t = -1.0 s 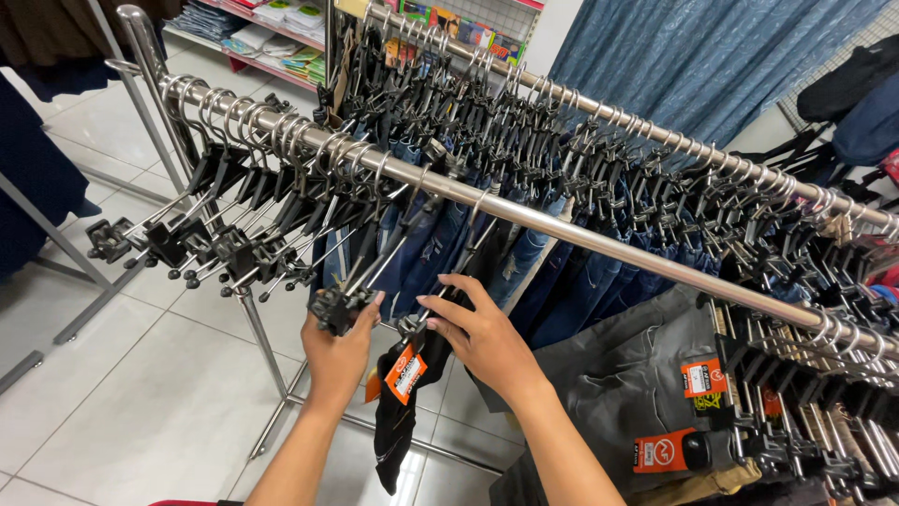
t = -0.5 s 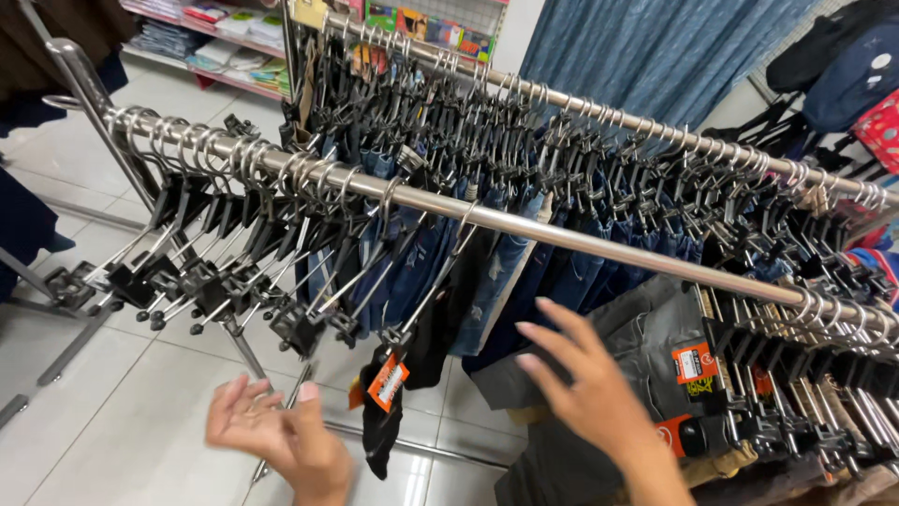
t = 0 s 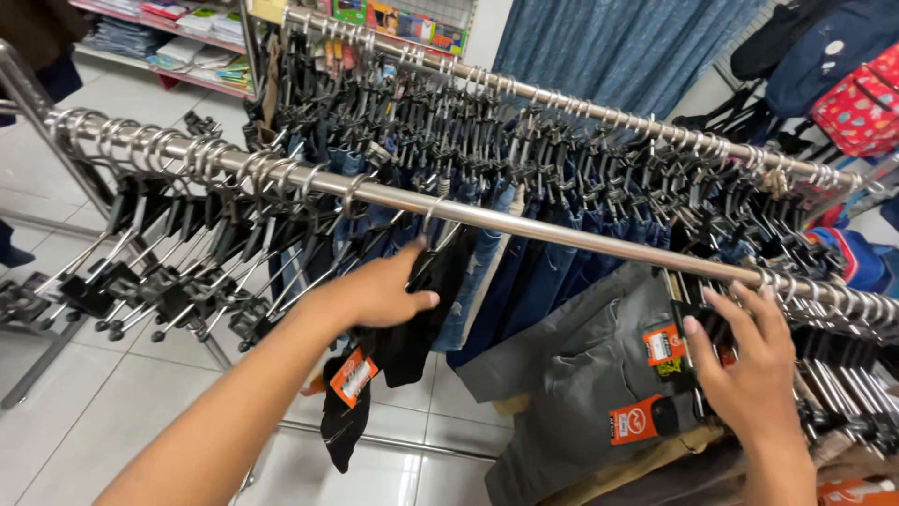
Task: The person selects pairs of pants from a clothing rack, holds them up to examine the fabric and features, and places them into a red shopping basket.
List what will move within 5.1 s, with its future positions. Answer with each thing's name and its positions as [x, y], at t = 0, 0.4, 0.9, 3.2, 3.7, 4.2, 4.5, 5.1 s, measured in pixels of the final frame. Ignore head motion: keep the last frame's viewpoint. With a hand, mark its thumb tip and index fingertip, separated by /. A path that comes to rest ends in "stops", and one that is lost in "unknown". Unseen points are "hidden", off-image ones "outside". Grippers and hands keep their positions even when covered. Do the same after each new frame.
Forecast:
black pants on hanger with orange tag: [368, 358] [434, 373] [585, 401] [577, 417] hidden hidden hidden hidden
left hand: [436, 305]/[422, 246] [490, 281]/[495, 254] [615, 309]/[619, 292] unknown
right hand: [696, 332]/[710, 301] [762, 322]/[785, 290] [775, 328]/[830, 284] outside unknown

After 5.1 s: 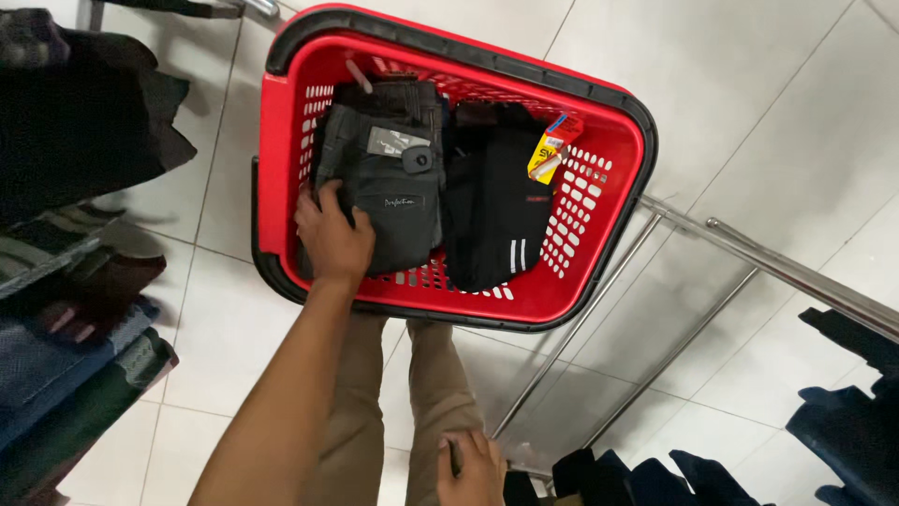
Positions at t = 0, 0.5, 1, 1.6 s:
left hand: [356, 220]/[337, 191] [501, 223]/[449, 208] [503, 225]/[466, 200] [506, 235]/[489, 229]
right hand: [446, 450]/[442, 449] [438, 459]/[439, 453] [438, 458]/[436, 456] [429, 466]/[439, 461]

